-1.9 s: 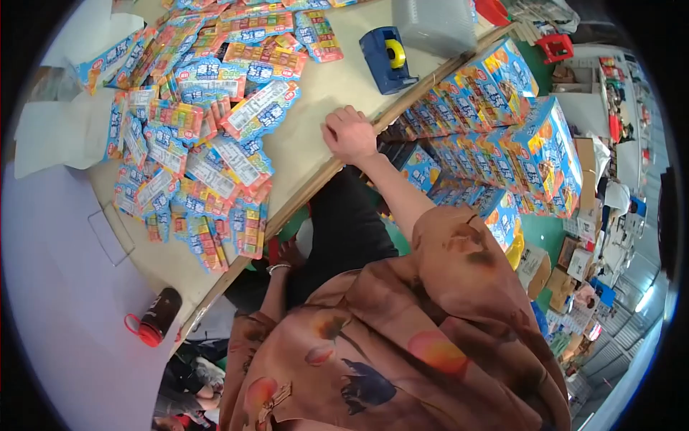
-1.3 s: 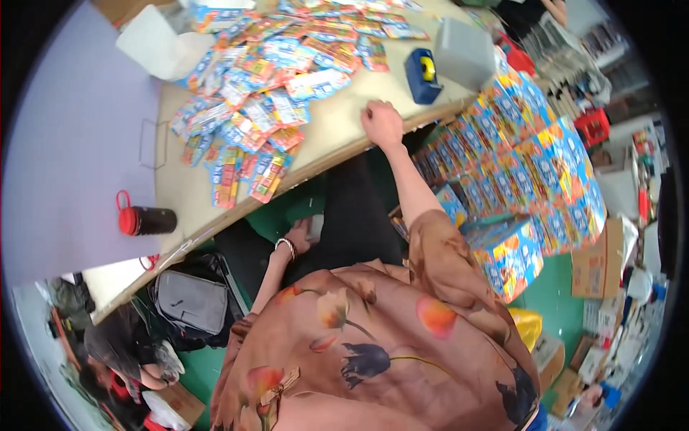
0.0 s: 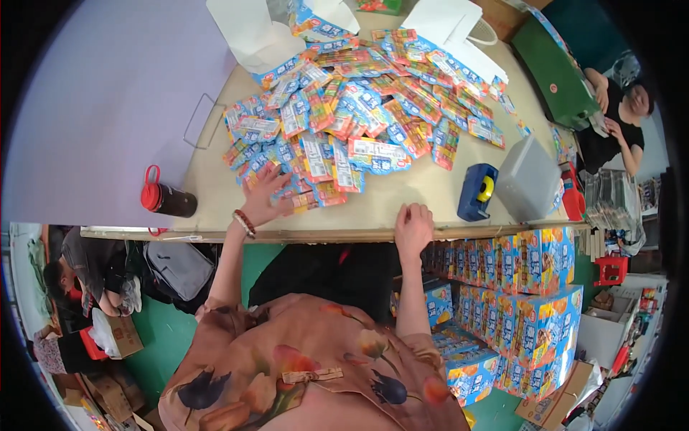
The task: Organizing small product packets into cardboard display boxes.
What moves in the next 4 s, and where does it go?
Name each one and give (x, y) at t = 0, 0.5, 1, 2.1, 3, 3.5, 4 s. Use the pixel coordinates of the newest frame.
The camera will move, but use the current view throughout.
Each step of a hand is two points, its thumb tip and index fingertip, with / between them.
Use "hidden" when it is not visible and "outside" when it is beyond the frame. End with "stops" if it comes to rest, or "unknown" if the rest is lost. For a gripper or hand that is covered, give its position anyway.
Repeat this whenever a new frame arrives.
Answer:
white cardboard display box with open lid: (262, 41) (283, 49) (213, 46) (179, 194) (186, 223) (214, 199) (215, 175)
loose pile of colorful candy packets: (350, 119) (363, 129) (347, 134) (344, 124) (345, 126) (367, 123) (374, 125)
left hand: (291, 203)/(286, 170) (269, 73)/(272, 79) (180, 69)/(188, 71) (150, 252)/(151, 229) (152, 274)/(156, 254) (176, 245)/(180, 228) (181, 212)/(186, 197)
right hand: (405, 206)/(409, 212) (356, 222)/(387, 197) (335, 211)/(360, 188) (267, 197)/(254, 178) (218, 168)/(214, 146) (260, 152)/(261, 128) (275, 215)/(264, 185)

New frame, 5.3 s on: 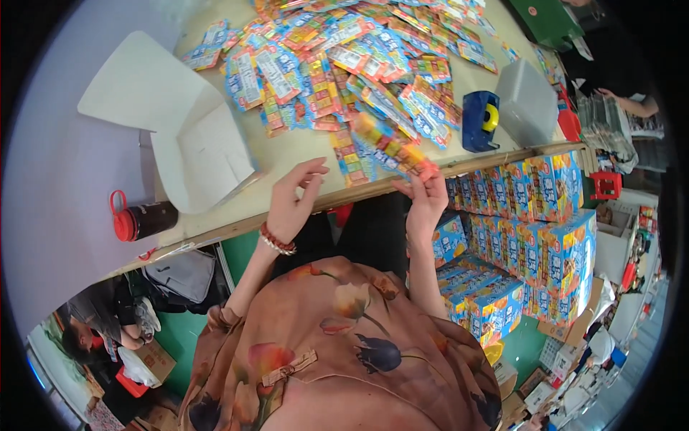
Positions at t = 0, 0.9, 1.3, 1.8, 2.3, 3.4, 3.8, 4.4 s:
stack of colorful candy packets: hidden hidden hidden (345, 150) (329, 147) (309, 197) (309, 192) (318, 157)
left hand: (315, 177)/(319, 158) (387, 130)/(373, 128) (386, 108)/(372, 100) (324, 152)/(320, 142) (314, 169)/(326, 157) (278, 204)/(292, 172) (285, 204)/(288, 183) (303, 178)/(300, 157)
right hand: (415, 175)/(417, 162) (418, 96)/(434, 74) (424, 129)/(430, 109) (449, 124)/(451, 118) (360, 131)/(358, 125) (309, 174)/(298, 138) (315, 161)/(304, 144) (327, 97)/(310, 94)

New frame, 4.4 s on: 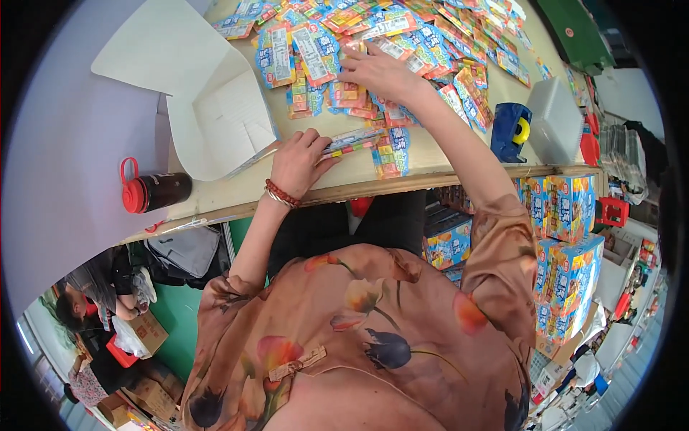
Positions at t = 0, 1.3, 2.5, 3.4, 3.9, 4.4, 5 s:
stack of colorful candy packets: (347, 144) (346, 149) (322, 132) (336, 173) (337, 169) (335, 171) (339, 164)
left hand: (328, 164)/(328, 142) (328, 165)/(323, 139) (312, 174)/(301, 142) (318, 189)/(318, 156) (322, 189)/(316, 139) stops
right hand: (362, 84)/(345, 79) (442, 111)/(445, 108) (355, 127)/(362, 123) (431, 101)/(414, 88) (405, 101)/(379, 93) (388, 108)/(375, 98) (403, 100)/(405, 78)

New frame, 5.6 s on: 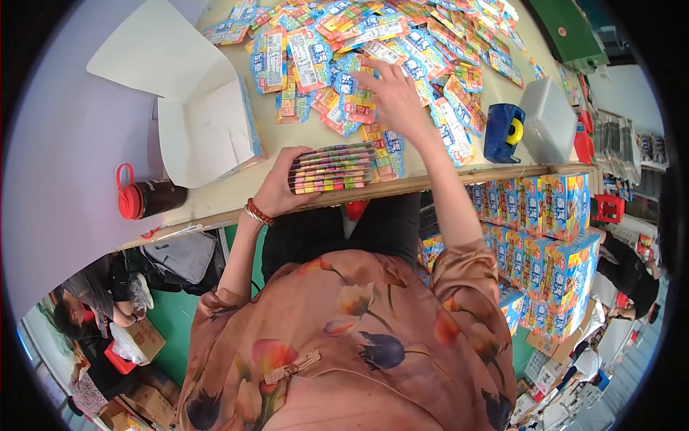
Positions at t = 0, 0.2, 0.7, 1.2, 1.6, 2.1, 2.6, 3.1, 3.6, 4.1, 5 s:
left hand: (317, 194)/(309, 150) (318, 195)/(311, 151) (320, 197)/(287, 136) (312, 202)/(309, 148) (316, 196)/(282, 136) (319, 198)/(288, 136) (322, 196)/(270, 133) (321, 198)/(274, 138) (320, 198)/(277, 137) (319, 204)/(274, 136) (319, 199)/(282, 136)
right hand: (367, 98)/(361, 90) (373, 80)/(343, 68) (344, 145)/(344, 142) (354, 125)/(332, 111) (346, 120)/(347, 113) (356, 114)/(355, 101) (372, 124)/(353, 111) (386, 141)/(361, 112) (371, 147)/(358, 125) (362, 151)/(357, 132) (366, 148)/(361, 130)

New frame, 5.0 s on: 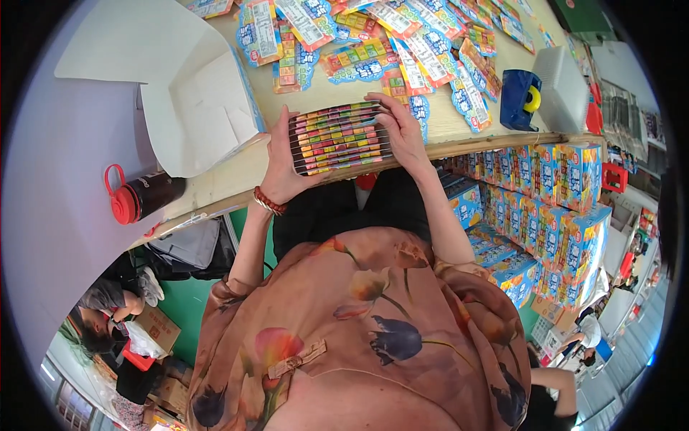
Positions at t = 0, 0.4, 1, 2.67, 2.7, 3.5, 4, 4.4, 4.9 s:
white cardboard display box with open lid: (188, 97) (188, 97) (188, 97) (188, 97) (188, 97) (200, 87) (170, 103) (175, 100) (180, 98)
stack of colorful candy packets: (340, 138) (338, 139) (345, 156) (233, 119) (233, 119) (240, 120) (224, 110) (227, 110) (221, 118)
left hand: (331, 172)/(285, 107) (328, 170)/(292, 110) (318, 183)/(297, 128) (229, 162)/(203, 115) (230, 164)/(203, 116) (236, 164)/(198, 105) (239, 149)/(182, 104) (246, 155)/(183, 98) (391, 116)/(380, 76)
right hand: (379, 114)/(371, 95) (380, 164)/(368, 92) (380, 162)/(372, 105) (252, 129)/(250, 131) (249, 130)/(248, 132) (274, 93)/(286, 62) (233, 68)/(231, 58) (275, 74)/(273, 59) (449, 71)/(469, 53)

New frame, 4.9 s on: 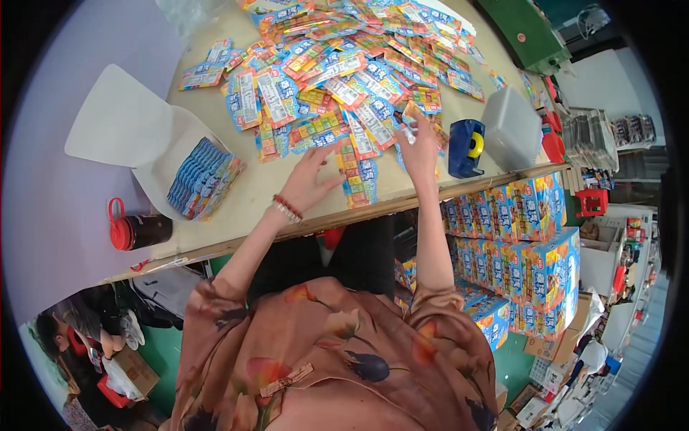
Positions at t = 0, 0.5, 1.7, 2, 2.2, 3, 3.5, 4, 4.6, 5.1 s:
thin stack of colorful candy packets: (364, 106) (360, 96) (320, 149) (304, 158) (295, 165) (290, 189) (296, 180) (300, 198) (297, 200) (296, 188)
left hand: (340, 180)/(331, 145) (353, 115)/(315, 87) (314, 189)/(299, 147) (295, 164)/(285, 150) (293, 182)/(279, 161) (284, 204)/(269, 161) (275, 203)/(277, 168) (281, 216)/(289, 189) (281, 219)/(274, 180) (285, 209)/(283, 183)
right hand: (395, 134)/(411, 114) (382, 94)/(396, 80) (340, 140)/(332, 136) (306, 166)/(315, 142) (302, 179)/(303, 156) (307, 157)/(303, 152) (356, 164)/(336, 141) (354, 134)/(336, 125) (333, 146)/(311, 134) (340, 120)/(319, 107)

